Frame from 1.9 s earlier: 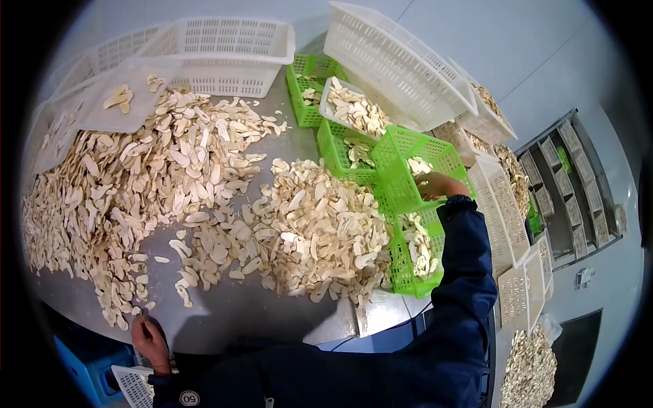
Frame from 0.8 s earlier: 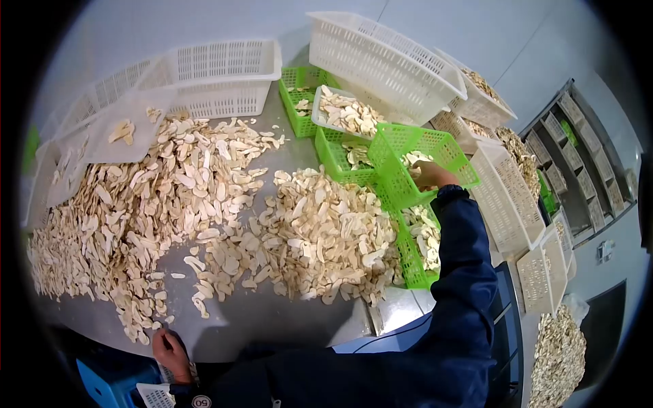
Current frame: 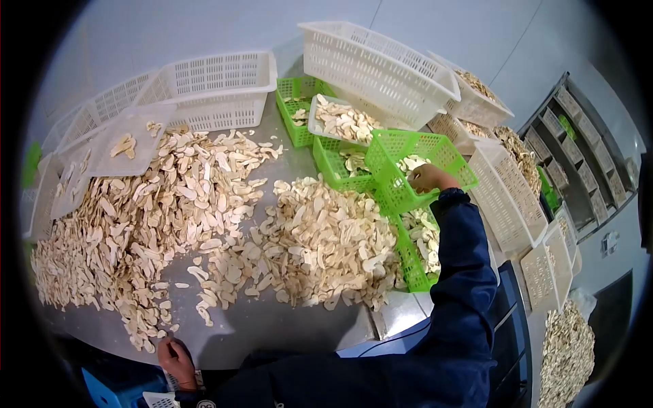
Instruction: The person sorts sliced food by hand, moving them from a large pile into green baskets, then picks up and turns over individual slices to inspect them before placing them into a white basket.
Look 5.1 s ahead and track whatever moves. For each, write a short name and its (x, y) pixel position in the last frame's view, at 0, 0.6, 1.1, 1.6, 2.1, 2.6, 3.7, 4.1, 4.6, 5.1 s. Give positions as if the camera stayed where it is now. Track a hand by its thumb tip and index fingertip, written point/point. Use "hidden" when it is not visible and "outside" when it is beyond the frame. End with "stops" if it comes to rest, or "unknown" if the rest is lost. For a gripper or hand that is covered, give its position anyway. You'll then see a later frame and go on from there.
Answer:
large green plastic basket: (418, 168) (418, 168) (418, 168) (417, 168) (420, 168) (534, 205) (545, 225) (514, 203) (255, 242) (204, 248)
left hand: (172, 343)/(170, 339) (171, 343)/(169, 339) (176, 337)/(172, 331) (201, 331)/(202, 327) (204, 342)/(203, 339) (216, 334)/(217, 334) (223, 331)/(224, 329) (209, 324)/(211, 318) (193, 327)/(207, 293) (170, 329)/(173, 302)
right hand: (409, 183)/(414, 184) (468, 176)/(466, 189) (448, 187)/(433, 211) (444, 181)/(427, 188) (450, 185)/(430, 182) (548, 231)/(560, 238) (524, 263)/(561, 262) (528, 244)/(521, 235) (311, 255)/(295, 236) (384, 146)/(389, 145)

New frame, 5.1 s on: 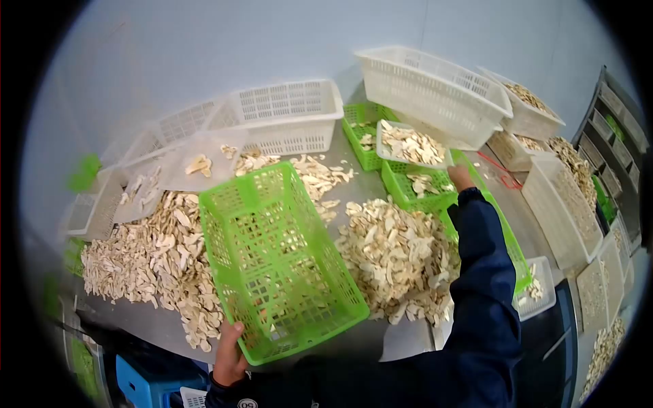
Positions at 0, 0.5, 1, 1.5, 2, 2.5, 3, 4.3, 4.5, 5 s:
large green plastic basket: (281, 260) (305, 260) (301, 270) (286, 278) (278, 267) (297, 263) (213, 254) (179, 268) (177, 270) (174, 273)
shallow white ribbed tray: (413, 145) (412, 146) (349, 176) (318, 195) (452, 175) (479, 211) hidden (477, 209) stops
left hand: (241, 327)/(246, 305) (268, 311)/(264, 287) (273, 310)/(271, 287) (269, 315)/(269, 290) (264, 325)/(259, 292) (269, 341)/(272, 312) (179, 333)/(186, 308) (158, 342)/(165, 321) (157, 345)/(164, 324) (157, 346)/(162, 327)
right hand: (447, 168)/(452, 166) (447, 169)/(444, 169) (428, 161)/(425, 165) (399, 218)/(403, 210) (525, 194)/(521, 204) (519, 246)/(512, 252) (434, 199)/(431, 184) (296, 178)/(297, 181) (293, 195)/(295, 189) (289, 185)/(297, 176)

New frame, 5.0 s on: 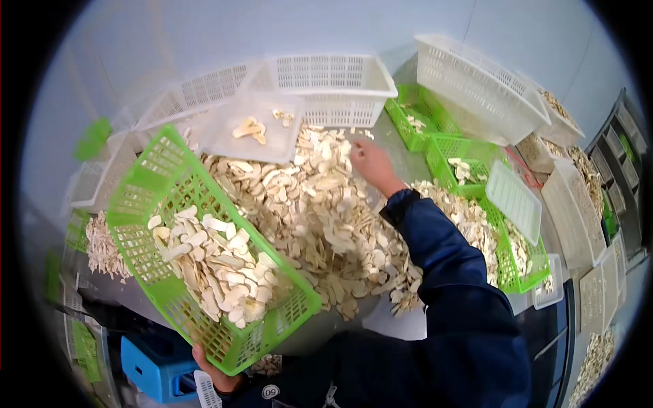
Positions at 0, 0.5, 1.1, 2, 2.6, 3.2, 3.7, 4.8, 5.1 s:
large green plastic basket: (212, 253) (309, 228) (429, 176) (390, 152) (396, 154) (400, 153) (402, 156) stops
left hand: (192, 345)/(195, 319) (217, 289)/(238, 274) (400, 194)/(404, 179) (377, 149)/(377, 156) (393, 171)/(384, 168) (379, 161)/(370, 158) (385, 171)/(377, 166) (386, 186)/(376, 177) (386, 183)/(378, 178)
right hand: (349, 159)/(355, 150) (374, 194)/(375, 181) (415, 199)/(413, 188) (433, 152)/(426, 141) (446, 151)/(439, 149) (412, 187)/(405, 176) (422, 211)/(422, 201) (397, 234)/(393, 212) (398, 229)/(398, 211)

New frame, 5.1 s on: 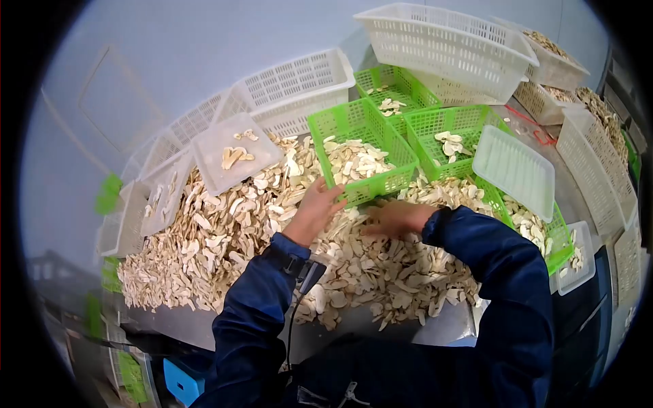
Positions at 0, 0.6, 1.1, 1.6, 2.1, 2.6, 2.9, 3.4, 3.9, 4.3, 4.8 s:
pale dried slice: hidden hidden hidden hidden hidden hidden hidden (339, 226) (332, 186) hidden hidden
left hand: (342, 187)/(338, 181) (347, 186)/(342, 179) (348, 194)/(344, 185) (343, 192)/(345, 185) (333, 190)/(326, 181) (269, 276)/(275, 267) (310, 322)/(317, 314) (317, 329)/(323, 323) (310, 327)/(314, 321) (308, 325)/(314, 318) (302, 322)/(304, 315)
right hand: (367, 231)/(372, 209) (383, 221)/(400, 208) (384, 226)/(399, 211) (385, 226)/(399, 211) (385, 214)/(395, 202) (385, 251)/(376, 237) (341, 236)/(337, 233) (347, 237)/(340, 236) (337, 192)/(338, 193) (345, 319)/(333, 303) (362, 329)/(362, 319)

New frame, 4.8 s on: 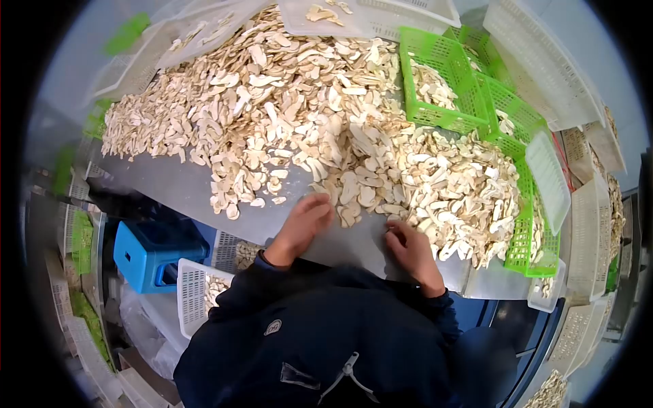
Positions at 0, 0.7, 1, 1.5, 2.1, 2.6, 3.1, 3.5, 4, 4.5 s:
long pale dried slice: (349, 190) (344, 183) (359, 197) (374, 218) (376, 210) (365, 204) (365, 205) (443, 163) hidden hidden
left hand: (326, 206)/(330, 199) (338, 198)/(333, 185) (346, 211)/(345, 192) (363, 212)/(372, 203) (365, 215)/(360, 225) (358, 219)/(366, 210) (358, 217)/(363, 215) (350, 215)/(347, 223) (340, 217)/(318, 230) (314, 202)/(297, 224)
right hand: (389, 237)/(390, 226) (371, 221)/(369, 214) (367, 223)/(364, 217) (387, 233)/(382, 232) (387, 224)/(382, 231) (370, 211)/(365, 218) (371, 214)/(364, 219) (454, 170)/(446, 179) (558, 169)/(544, 140) unknown

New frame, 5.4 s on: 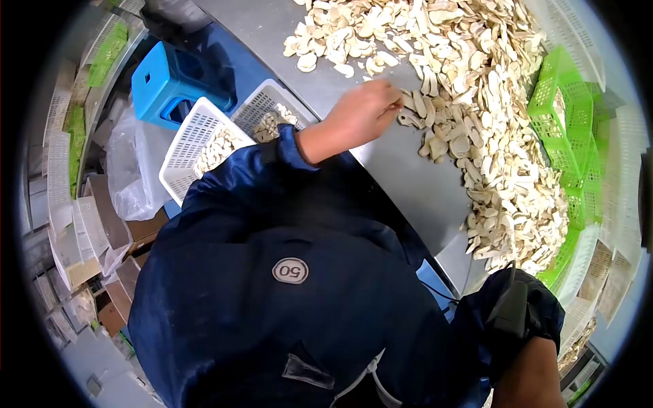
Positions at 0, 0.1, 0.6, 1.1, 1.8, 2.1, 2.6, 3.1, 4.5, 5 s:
small translucent white tray: (504, 348) (504, 348) (504, 348) (504, 348) (504, 348) (504, 348) (504, 348) (504, 348) (505, 348) (515, 368)
small dried slice piece: hidden hidden hidden (410, 115) (400, 117) (383, 131) (390, 131) (392, 129) (407, 146) (405, 145)
left hand: (394, 108)/(389, 108) (402, 106)/(407, 102) (415, 99)/(420, 93) (407, 120)/(414, 111) (399, 120)/(409, 121) (400, 141)/(408, 142) (412, 138)/(416, 136) (414, 137)/(417, 133) (423, 155)/(428, 155) (422, 156)/(427, 157)

